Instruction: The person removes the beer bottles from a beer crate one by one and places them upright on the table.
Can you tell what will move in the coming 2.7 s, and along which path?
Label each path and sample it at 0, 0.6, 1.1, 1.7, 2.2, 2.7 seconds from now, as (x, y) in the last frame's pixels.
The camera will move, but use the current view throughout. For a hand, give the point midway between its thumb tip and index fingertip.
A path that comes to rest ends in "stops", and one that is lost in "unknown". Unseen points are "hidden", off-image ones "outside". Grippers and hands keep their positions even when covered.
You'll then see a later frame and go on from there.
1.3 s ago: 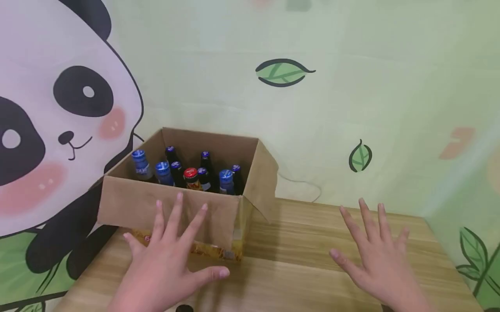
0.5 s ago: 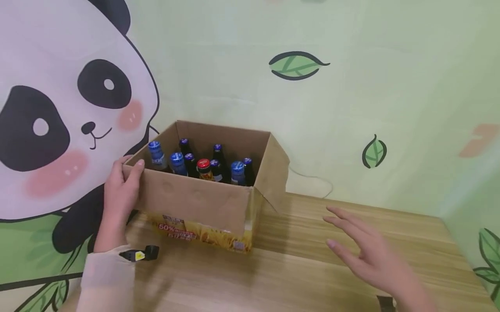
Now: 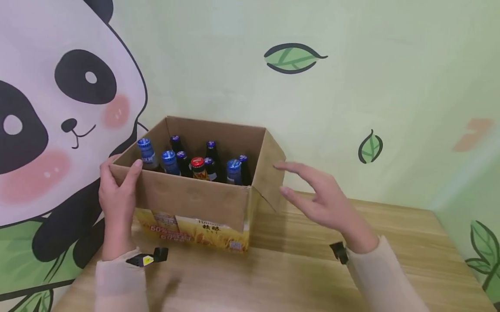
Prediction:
clear beer bottle with blue cap: (234, 172) (232, 171) (232, 176) (238, 168) (254, 127) (317, 134)
right hand: (273, 178) (231, 179) (230, 179) (229, 150) (263, 73) (310, 59)

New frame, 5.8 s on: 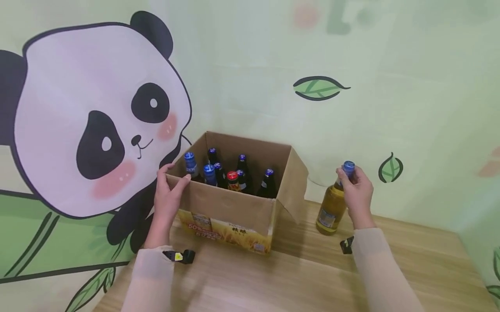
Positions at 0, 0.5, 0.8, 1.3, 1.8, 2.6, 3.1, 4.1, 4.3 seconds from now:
green beer bottle with red cap: (233, 182) (233, 182) (233, 182) (233, 182) (233, 182) (235, 184) (240, 184) (254, 180) hidden
right hand: (330, 167) (346, 159) (334, 139) (271, 151) (232, 169) (230, 186) (233, 178) (245, 156) unknown

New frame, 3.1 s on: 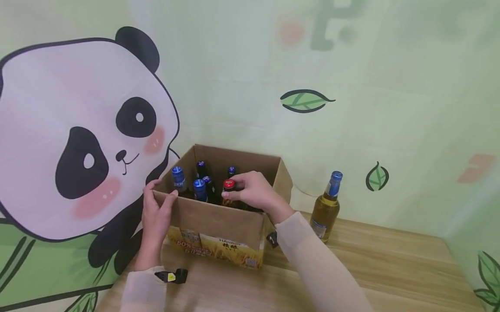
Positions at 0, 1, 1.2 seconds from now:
green beer bottle with red cap: (230, 196) (244, 192) hidden
right hand: (222, 190) (234, 168) unknown

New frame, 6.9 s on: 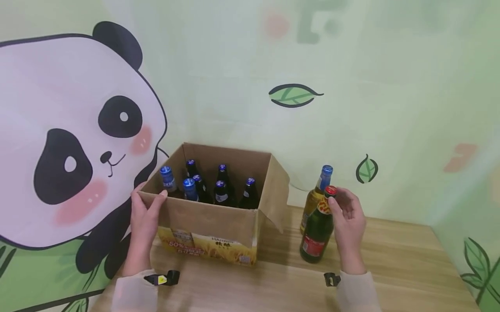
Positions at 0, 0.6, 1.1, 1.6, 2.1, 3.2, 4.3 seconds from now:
green beer bottle with red cap: (318, 227) (315, 215) stops
clear beer bottle with blue cap: (191, 191) (191, 191) (191, 191) (191, 191) (191, 191) (192, 189) (196, 156)
right hand: (325, 189) (317, 179) (256, 172) (199, 166) (183, 181) (187, 194) (185, 117)

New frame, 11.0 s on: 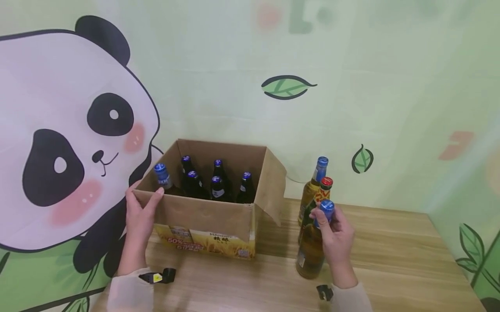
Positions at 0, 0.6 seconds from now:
right hand: (310, 205) (296, 183)

